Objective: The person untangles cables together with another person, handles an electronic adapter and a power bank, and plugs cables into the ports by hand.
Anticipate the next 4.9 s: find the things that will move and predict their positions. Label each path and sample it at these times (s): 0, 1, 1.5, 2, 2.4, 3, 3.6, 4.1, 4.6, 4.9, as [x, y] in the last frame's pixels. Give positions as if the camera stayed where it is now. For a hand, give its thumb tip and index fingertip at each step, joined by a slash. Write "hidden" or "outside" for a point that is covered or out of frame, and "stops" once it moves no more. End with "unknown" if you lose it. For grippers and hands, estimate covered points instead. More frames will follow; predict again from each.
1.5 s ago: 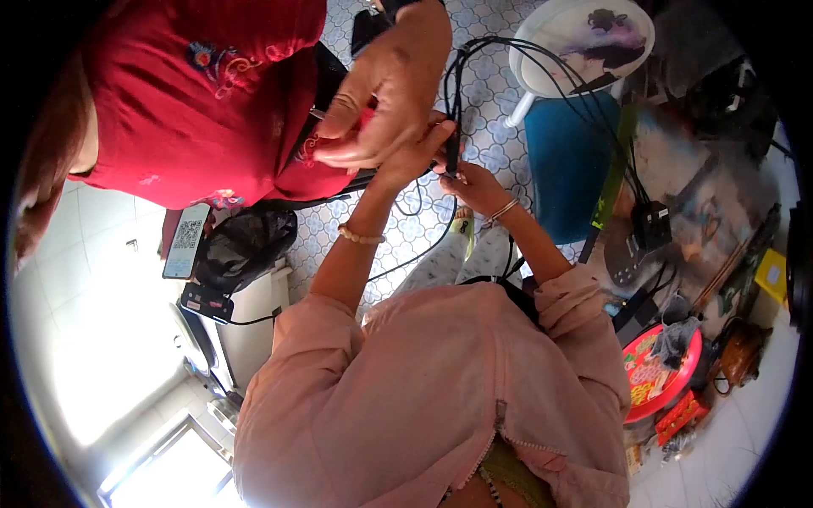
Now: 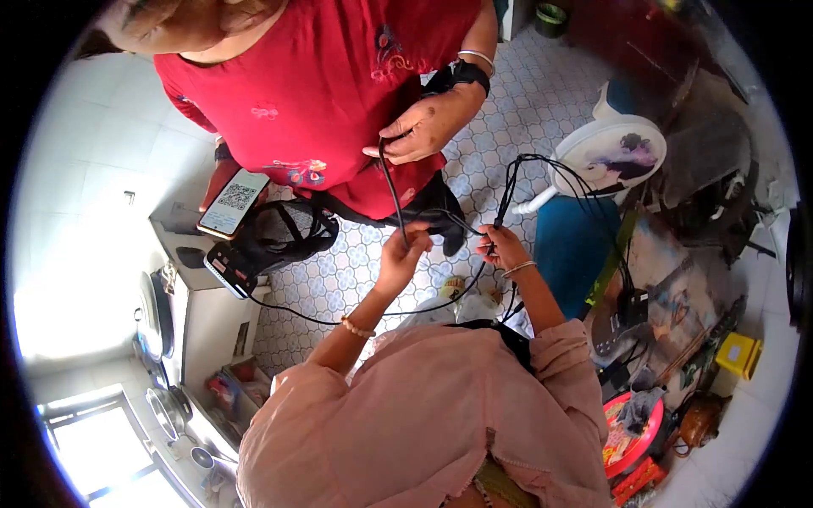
bundle of black cables: [518, 165] [524, 159] [521, 169] [554, 169] [552, 163] [533, 162] [539, 159] [540, 163] [550, 171] [551, 169]
left hand: [423, 239]/[425, 228] [362, 221]/[365, 212] [469, 274]/[477, 253] [340, 304]/[363, 288] [408, 318]/[407, 325] [320, 244]/[315, 238] [552, 64]/[534, 46] [527, 91]/[524, 76] [565, 205]/[580, 184] [513, 242]/[518, 213]
right hand: [489, 225]/[480, 228] [485, 207]/[479, 213] [490, 208]/[482, 213] [485, 206]/[477, 214] [489, 206]/[480, 214] [484, 212]/[480, 214] [482, 211]/[476, 216] [478, 215]/[475, 224] [477, 213]/[479, 226] [490, 218]/[486, 226]

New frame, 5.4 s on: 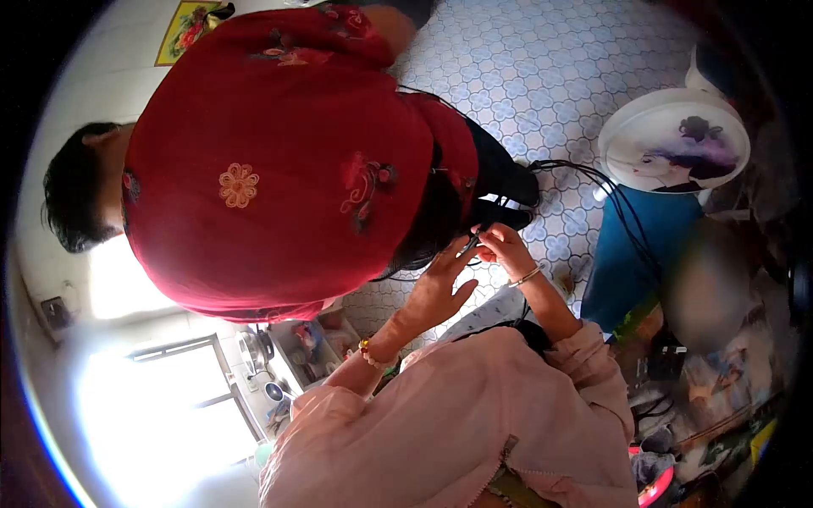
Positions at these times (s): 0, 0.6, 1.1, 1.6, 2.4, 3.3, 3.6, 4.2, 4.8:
black adapter box: [668, 351] [668, 351] [668, 351] [666, 354] [644, 328] [601, 309] [597, 313] [598, 310] [620, 327]
bundle of black cables: [553, 165] [542, 171] [594, 218] [597, 220] [537, 171] [416, 239] [401, 254] [405, 249] [414, 260]
left hand: [473, 283]/[475, 250] [460, 272]/[458, 241] [429, 271]/[432, 258] [440, 260]/[443, 245] [433, 268]/[431, 252] [495, 396]/[488, 324] [462, 381]/[481, 348] [455, 363]/[467, 338] [478, 395]/[473, 391]
right hand: [480, 233]/[475, 234] [473, 234]/[466, 235] [471, 279]/[466, 270] [658, 372]/[702, 369] [613, 350]/[680, 318] [538, 349]/[625, 329] [528, 355]/[619, 348] [526, 350]/[614, 348] [547, 354]/[633, 370]

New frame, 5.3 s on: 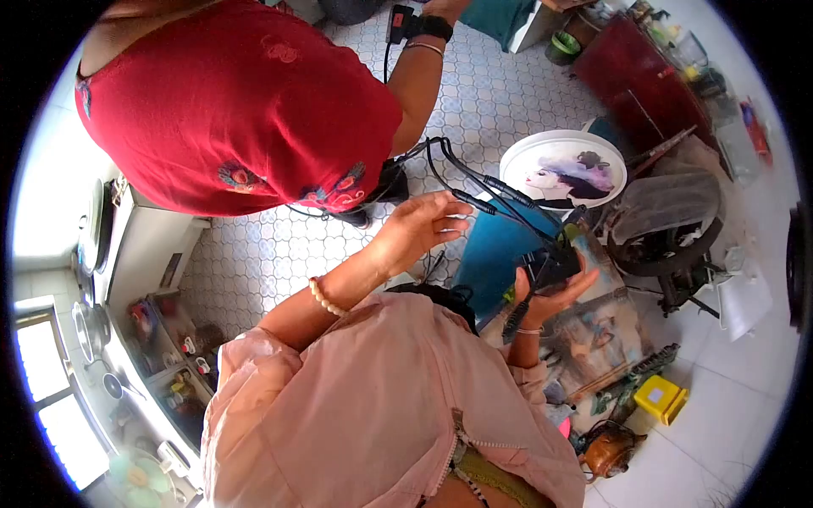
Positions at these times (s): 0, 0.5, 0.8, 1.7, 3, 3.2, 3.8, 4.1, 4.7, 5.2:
black adapter box: [549, 265] [551, 271] [552, 276] [548, 282] [548, 290] [549, 291] [551, 289] [550, 291] [549, 294] [548, 304]
bundle of black cables: [445, 156] [457, 161] [461, 163] [457, 170] [469, 177] [478, 183] [489, 189] [487, 191] [490, 195] [508, 214]
left hand: [440, 198]/[456, 197] [466, 191]/[479, 185] [486, 200]/[489, 192] [521, 231]/[530, 220] [509, 233]/[520, 222] [507, 235]/[519, 225] [503, 230]/[515, 226] [506, 229]/[516, 228] [506, 237]/[518, 235] [501, 232]/[512, 235]
right hand: [523, 264]/[598, 267] [524, 270]/[597, 270] [532, 274]/[594, 272] [552, 281]/[592, 272] [552, 286]/[591, 277] [549, 288]/[590, 281] [549, 287]/[586, 279] [550, 288]/[586, 280] [552, 292]/[589, 286] [549, 300]/[589, 296]

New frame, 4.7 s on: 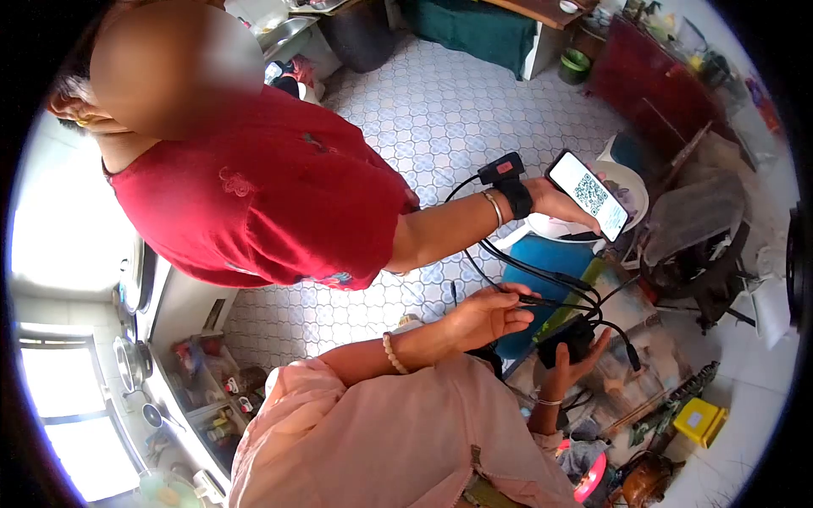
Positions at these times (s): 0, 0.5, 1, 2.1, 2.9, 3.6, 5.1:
black adapter box: [565, 342] [564, 352] [567, 379] [554, 380] [557, 378] hidden hidden
bundle of black cables: [495, 255] [522, 266] [525, 279] [451, 261] [504, 272] [470, 259] [367, 326]
left hand: [513, 296]/[526, 292] [510, 289]/[523, 290] [480, 301]/[497, 307] [352, 251]/[353, 247] [370, 270]/[378, 267] [379, 279]/[390, 275] [390, 329]/[384, 307]
right hand: [567, 341]/[607, 329] [564, 349]/[607, 340] [567, 375]/[606, 370] [559, 367]/[594, 379] [551, 373]/[589, 380] [495, 262]/[515, 260] [427, 338]/[397, 368]

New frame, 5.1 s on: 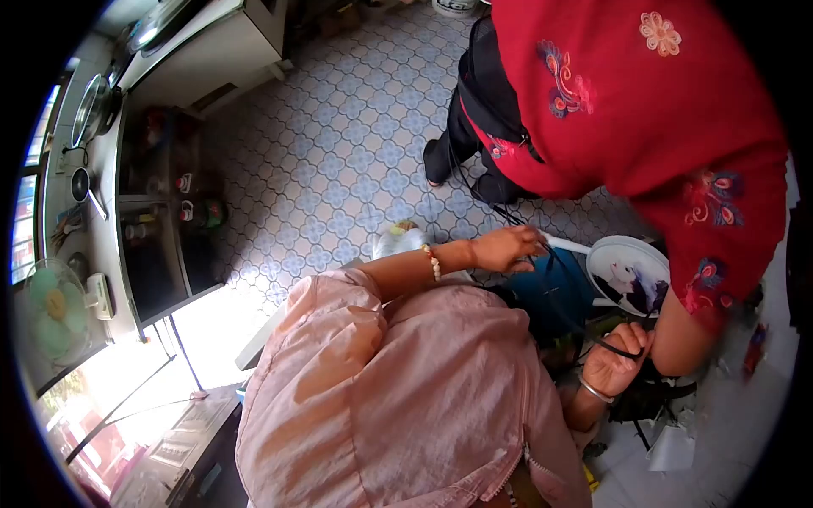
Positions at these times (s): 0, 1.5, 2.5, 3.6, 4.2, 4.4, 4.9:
bundle of black cables: [549, 260] [626, 314] [615, 317] [597, 314] [604, 346] [604, 346] [588, 324]
left hand: [528, 266]/[548, 248] [485, 178]/[506, 190] [555, 207]/[558, 203] [575, 234]/[566, 220] [573, 323]/[568, 314] [571, 332]/[564, 334] [575, 305]/[572, 311]
right hand: [654, 331]/[643, 344] [579, 305]/[576, 298] [579, 319]/[577, 312] [582, 325]/[582, 321] [550, 383]/[572, 399] stops

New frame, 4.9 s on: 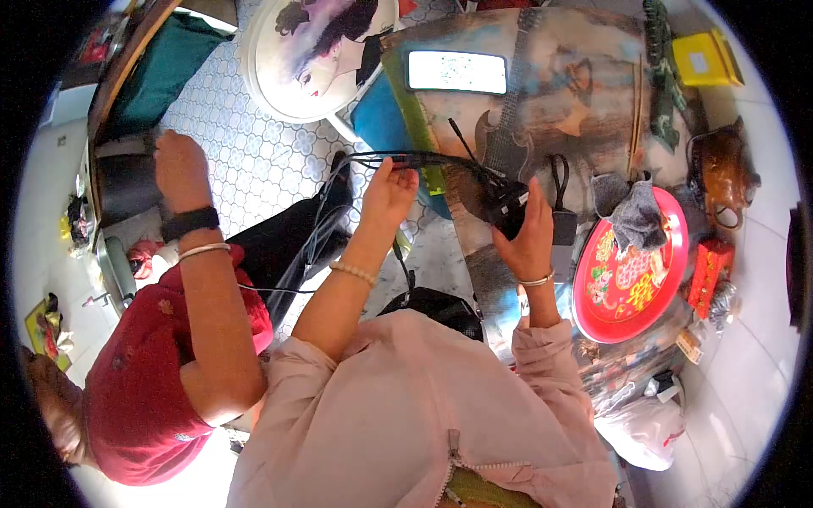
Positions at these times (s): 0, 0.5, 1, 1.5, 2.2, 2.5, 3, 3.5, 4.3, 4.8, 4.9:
black adapter box: [509, 207] [518, 250] [539, 281] [541, 293] [530, 319] [520, 345] [531, 353] [544, 361] [530, 353] [533, 364] [532, 364]
bundle of black cables: [387, 159] [406, 240] [411, 313] [489, 360] [501, 401] [469, 443] [511, 439] [526, 440] [503, 438] [489, 438] [490, 439]
left hand: [379, 165]/[389, 168] [371, 228]/[385, 224] [354, 295]/[369, 266] [400, 373]/[428, 363] [503, 337]/[560, 294] [492, 380]/[553, 334] [518, 374]/[575, 360] [529, 378]/[585, 360] [560, 366]/[557, 359] stops
right hand: [502, 224]/[536, 176] [504, 270]/[566, 239] [510, 283]/[590, 307] [513, 311]/[601, 316] [508, 350]/[598, 330] [494, 378]/[566, 350] [520, 382]/[537, 336] [537, 393]/[552, 348] [543, 391]/[545, 345] stops

